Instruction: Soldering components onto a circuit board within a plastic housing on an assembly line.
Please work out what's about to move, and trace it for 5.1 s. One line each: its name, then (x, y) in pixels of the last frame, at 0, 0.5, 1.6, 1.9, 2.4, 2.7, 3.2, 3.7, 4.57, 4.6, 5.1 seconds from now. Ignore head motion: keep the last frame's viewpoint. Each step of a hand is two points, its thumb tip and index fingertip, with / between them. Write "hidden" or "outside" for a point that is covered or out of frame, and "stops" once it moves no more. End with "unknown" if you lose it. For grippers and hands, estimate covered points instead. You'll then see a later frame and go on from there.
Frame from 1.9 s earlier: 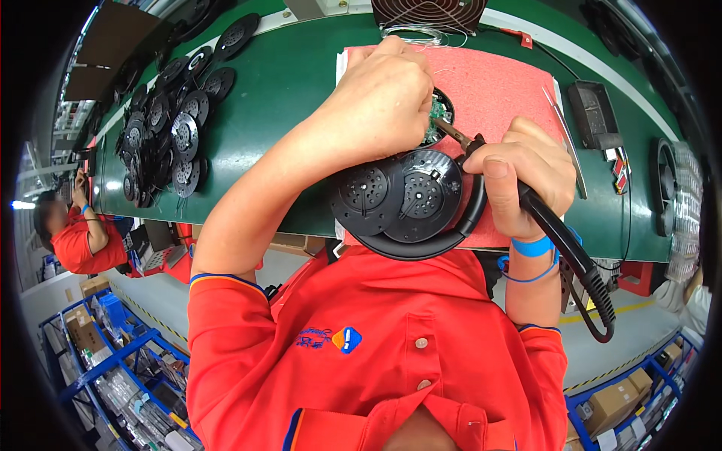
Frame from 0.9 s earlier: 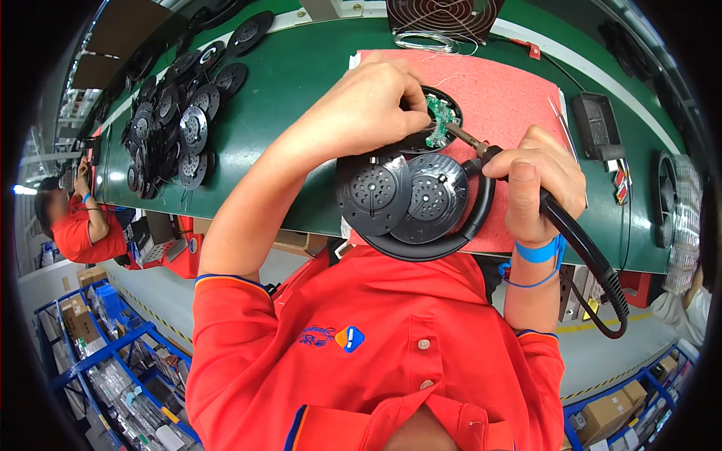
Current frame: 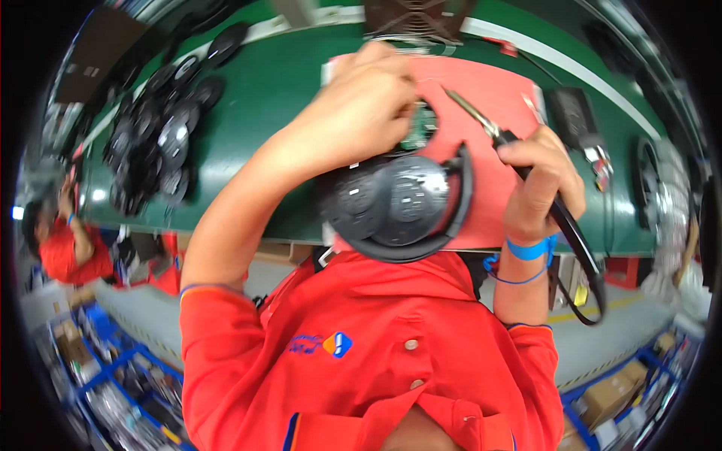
soldering iron with black handle: (528, 171) (606, 189) (536, 111) (496, 101) (490, 100) (467, 118) (527, 170) (493, 173) (496, 171) (496, 172) (488, 172)
small silver battery with wires: hidden (595, 172) (444, 152) (404, 150) (393, 158) (379, 158) (375, 116) stops
left hand: (398, 118)/(394, 112) (384, 118)/(380, 114) (453, 139)/(455, 119) (413, 117)/(413, 113) (406, 116)/(409, 117) (398, 120)/(395, 121) (384, 122)/(387, 118) stops
right hand: (547, 172)/(508, 150) (587, 176)/(603, 169) (479, 128)/(498, 108) (441, 132)/(459, 97) (433, 120)/(455, 81) (417, 140)/(431, 105) (563, 251)/(517, 149) (497, 159)/(473, 161) (504, 151)/(479, 158) (503, 151)/(478, 158) (481, 147)/(470, 161)

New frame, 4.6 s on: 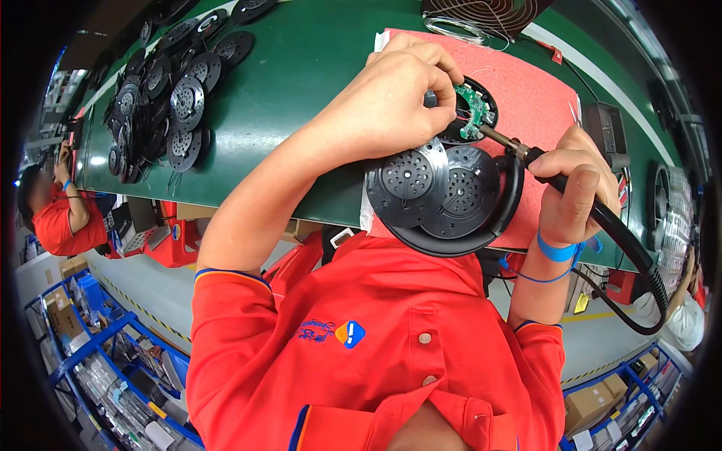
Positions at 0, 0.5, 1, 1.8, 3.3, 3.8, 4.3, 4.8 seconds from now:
soldering iron with black handle: (562, 183) (554, 181) (556, 183) (554, 182) (551, 233) (649, 120) (642, 121) (622, 200)
black headphones with exposed circuit board: (446, 178) (446, 178) (446, 178) (446, 178) (491, 167) (623, 52) (600, 29) (600, 29)
right hand: (579, 167)/(541, 164) (556, 157)/(532, 165) (567, 165)/(535, 166) (559, 158)/(533, 163) (520, 246)/(521, 257) (639, 100)/(645, 87) (633, 117)/(638, 102) (611, 188)/(616, 173)

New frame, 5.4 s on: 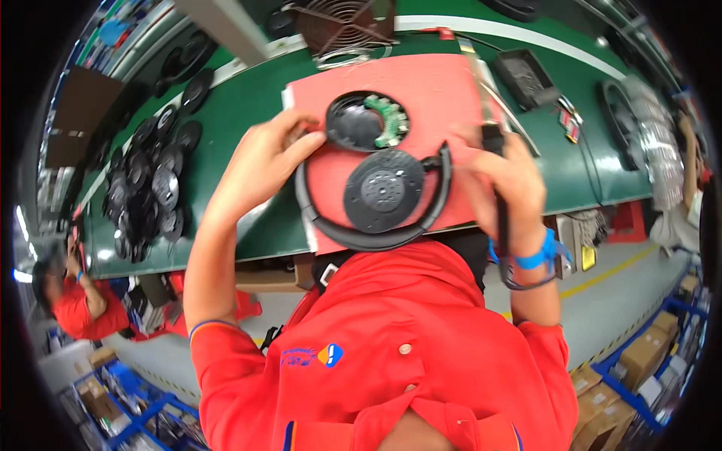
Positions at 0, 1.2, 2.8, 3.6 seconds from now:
soldering iron with black handle: (495, 163) (448, 119) (439, 92) (461, 116)
left hand: (318, 134)/(315, 123) (182, 124)/(180, 122) (381, 114)/(387, 120) (371, 125)/(371, 121)
right hand: (469, 169)/(473, 161) (435, 134)/(425, 123) (395, 110)/(400, 85) (437, 125)/(433, 112)

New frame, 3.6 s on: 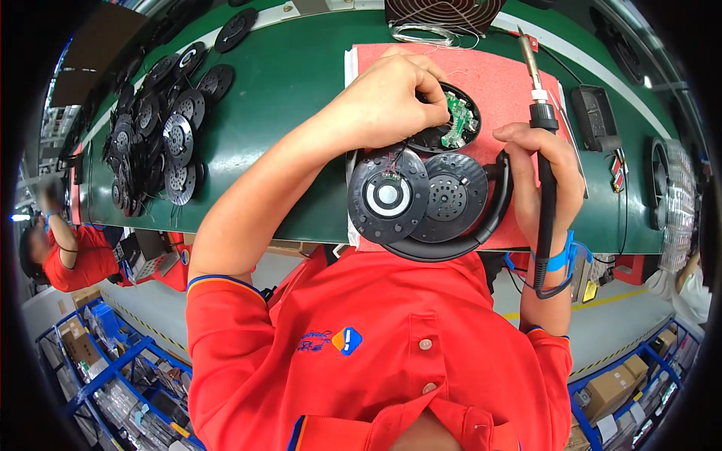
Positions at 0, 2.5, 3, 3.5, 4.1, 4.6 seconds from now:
soldering iron with black handle: (545, 147) (541, 189) (547, 196) (543, 194) (539, 198) (547, 197)
right hand: (515, 144)/(521, 133) (521, 155)/(513, 168) (530, 158)/(518, 169) (523, 161)/(515, 171) (523, 162)/(514, 176) (531, 162)/(520, 173)

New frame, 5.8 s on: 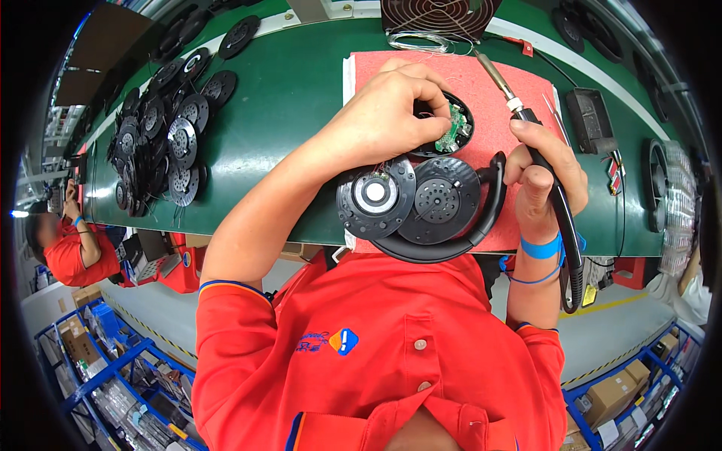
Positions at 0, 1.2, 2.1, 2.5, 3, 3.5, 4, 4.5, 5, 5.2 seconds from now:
soldering iron with black handle: (541, 163) (504, 143) (556, 176) (543, 193) (540, 193) (539, 194) (544, 195) (543, 195) stops
left hand: (440, 125)/(438, 118) (447, 120)/(441, 112) (436, 119)/(433, 114) (434, 122)/(426, 118) (433, 118)/(427, 114) (432, 120)/(428, 115) (432, 125)/(421, 118) (430, 124)/(419, 119) (429, 119)/(427, 112) (428, 118)/(427, 113)
right hand: (525, 178)/(513, 125) (474, 132)/(473, 115) (565, 190)/(529, 138) (553, 178)/(516, 170) (550, 177)/(509, 168) (548, 176)/(507, 169) (558, 180)/(513, 170) (551, 177)/(510, 168) (538, 172)/(505, 166) (515, 165)/(504, 170)

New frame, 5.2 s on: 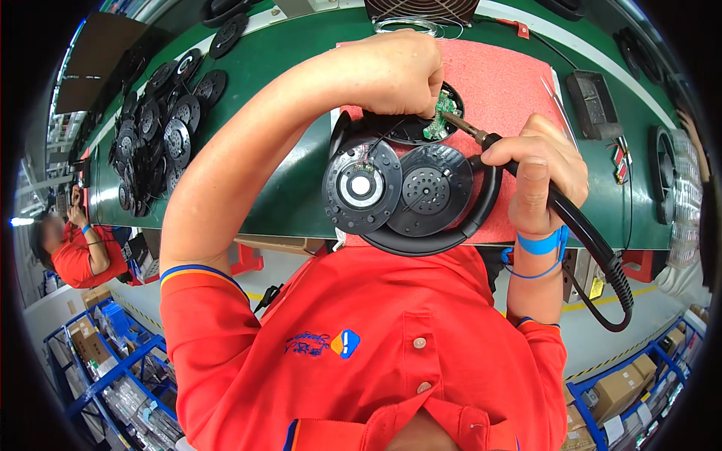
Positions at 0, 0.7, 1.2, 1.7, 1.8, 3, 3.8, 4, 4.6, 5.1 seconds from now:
soldering iron with black handle: (534, 183) (539, 183) (536, 181) (532, 180) (532, 180) (536, 183) (548, 182) (533, 219) (603, 221) (613, 35)
black headphones with exposed circuit board: (419, 176) (419, 176) (419, 176) (419, 176) (419, 176) (419, 176) (419, 176) (419, 176) (547, 121) (593, 8)
round black speaker plate with white ring: (361, 185) (361, 185) (361, 185) (361, 185) (361, 185) (361, 185) (361, 185) (361, 185) (505, 111) outside
left hand: (419, 105)/(419, 100) (419, 112)/(407, 106) (427, 105)/(422, 99) (421, 106)/(409, 102) (422, 107)/(410, 102) (425, 110)/(416, 108) (422, 110)/(415, 107) (420, 107)/(412, 105) (239, 19)/(236, 13) outside
right hand: (506, 149)/(497, 155) (544, 160)/(505, 153) (538, 157)/(502, 150) (502, 148)/(495, 154) (501, 147)/(496, 153) (540, 164)/(505, 158) (564, 209)/(521, 154) (490, 255)/(502, 203) (565, 217)/(577, 224) (605, 46)/(605, 26)

